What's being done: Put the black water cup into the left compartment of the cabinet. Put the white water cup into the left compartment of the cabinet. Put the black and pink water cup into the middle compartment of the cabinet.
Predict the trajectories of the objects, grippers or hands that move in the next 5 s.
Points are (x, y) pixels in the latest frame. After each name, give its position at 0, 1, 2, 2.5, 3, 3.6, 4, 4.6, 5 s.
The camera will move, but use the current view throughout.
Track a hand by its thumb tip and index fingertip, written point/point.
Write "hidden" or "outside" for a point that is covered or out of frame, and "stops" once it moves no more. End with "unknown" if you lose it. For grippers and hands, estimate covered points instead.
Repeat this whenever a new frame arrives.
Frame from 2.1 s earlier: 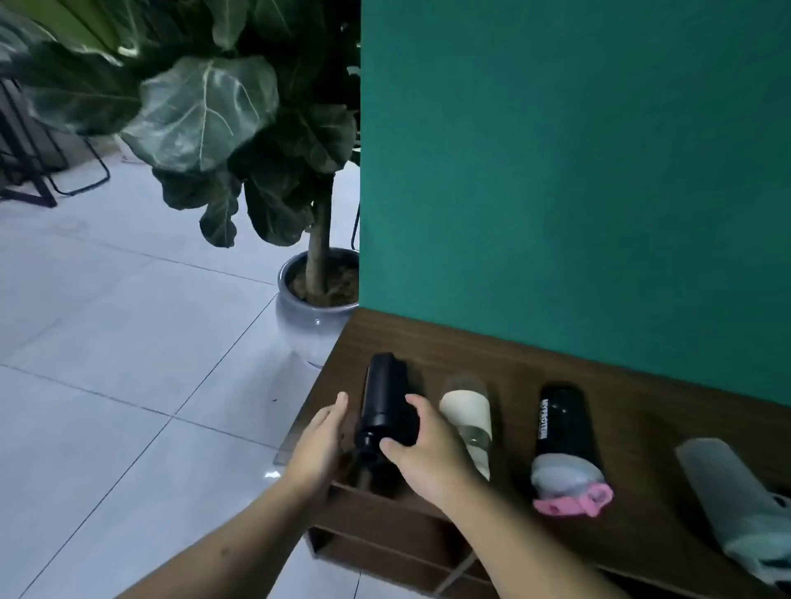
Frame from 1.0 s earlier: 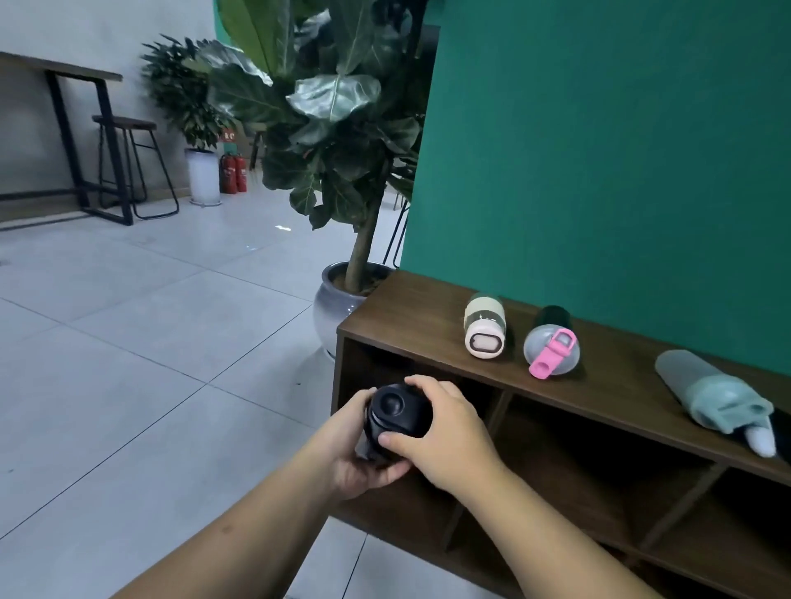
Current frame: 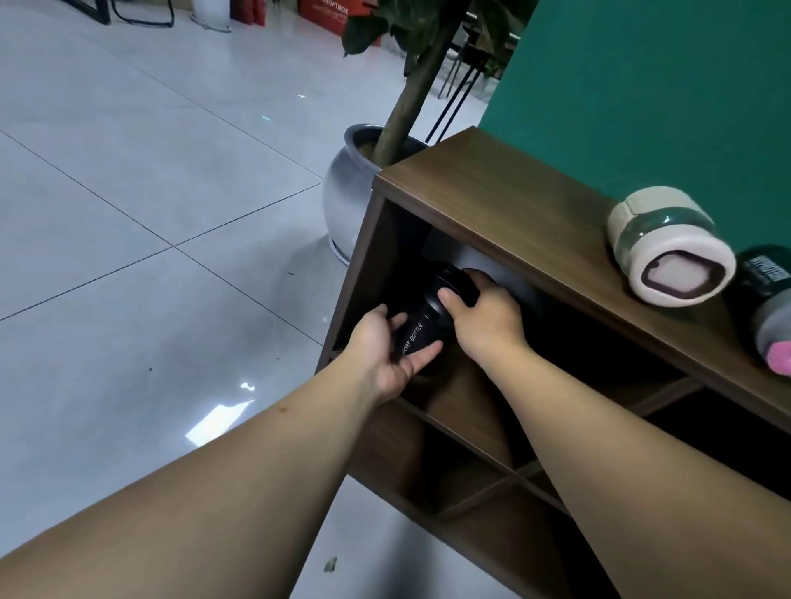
clear bottle with white lid and sleeve: (667, 245) (661, 233) (528, 390) (498, 381) (491, 363) (495, 354) stops
black shaker with grey and pink lid: (769, 303) (769, 303) (769, 303) (769, 303) (769, 303) (769, 303) (769, 303) outside outside
left hand: (390, 308)/(410, 317) (638, 204)/(667, 245) (497, 355)/(517, 377) (469, 350)/(493, 374) (469, 336)/(489, 352) (474, 351)/(488, 358) (624, 328)/(669, 408) outside/(785, 280) outside
right hand: (443, 290)/(456, 280) (672, 248)/(711, 203) (552, 407)/(618, 348) (495, 365)/(541, 340) (490, 338)/(528, 322) (487, 340)/(534, 316) outside (771, 321)/outside outside

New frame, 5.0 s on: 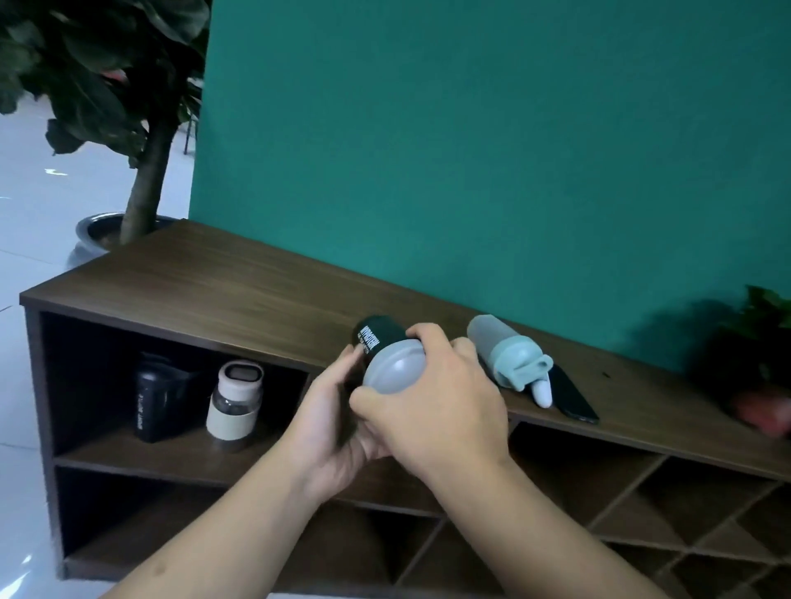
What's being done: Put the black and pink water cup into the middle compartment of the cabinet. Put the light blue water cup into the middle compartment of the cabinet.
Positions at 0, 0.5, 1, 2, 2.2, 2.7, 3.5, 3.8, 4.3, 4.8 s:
black shaker with grey and pink lid: (391, 356) (371, 475) (361, 435) (362, 413) (365, 415) (355, 419) stops
translucent shaker with light blue lid: (507, 351) (507, 351) (507, 351) (507, 351) (507, 351) (493, 345) (431, 444) (418, 485) (413, 441) (405, 444)
left hand: (372, 354)/(401, 358) (372, 452)/(386, 468) (328, 418)/(362, 431) (335, 419)/(358, 424) (371, 424)/(398, 433) (439, 332)/(449, 337) (438, 419)/(421, 407) (403, 452)/(426, 479) (394, 435)/(418, 449) (393, 431)/(408, 446)
right hand: (358, 398)/(402, 339) (342, 505)/(362, 432) (344, 433)/(360, 398) (345, 425)/(367, 396) (374, 437)/(382, 413) (488, 373)/(520, 327) (438, 477)/(465, 408) (392, 518)/(424, 445) (398, 441)/(434, 414) (398, 452)/(444, 424)

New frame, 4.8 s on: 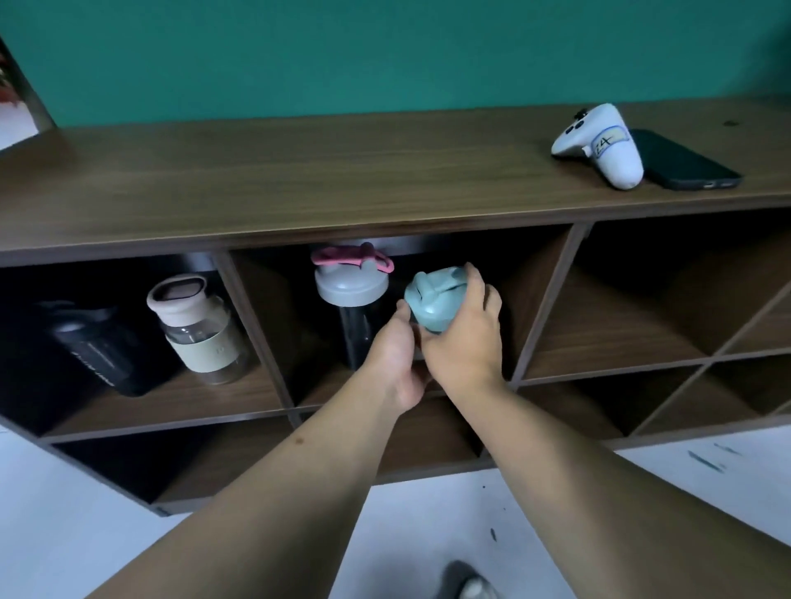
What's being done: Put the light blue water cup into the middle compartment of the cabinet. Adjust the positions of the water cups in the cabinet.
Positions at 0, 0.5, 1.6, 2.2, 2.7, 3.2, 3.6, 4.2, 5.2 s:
left hand: (404, 303)/(434, 316) (398, 302)/(417, 310) (399, 313)/(432, 312) (400, 315)/(424, 312) (332, 307)/(328, 308) (315, 324)/(333, 323) (215, 390)/(257, 403) (139, 349)/(200, 339) (60, 356)/(117, 344)
right hand: (417, 327)/(472, 272) (424, 332)/(454, 305) (428, 334)/(454, 300) (442, 352)/(461, 312) (379, 355)/(388, 313) (361, 362)/(362, 345) (242, 428)/(236, 449) (163, 373)/(203, 327) (103, 377)/(152, 328)

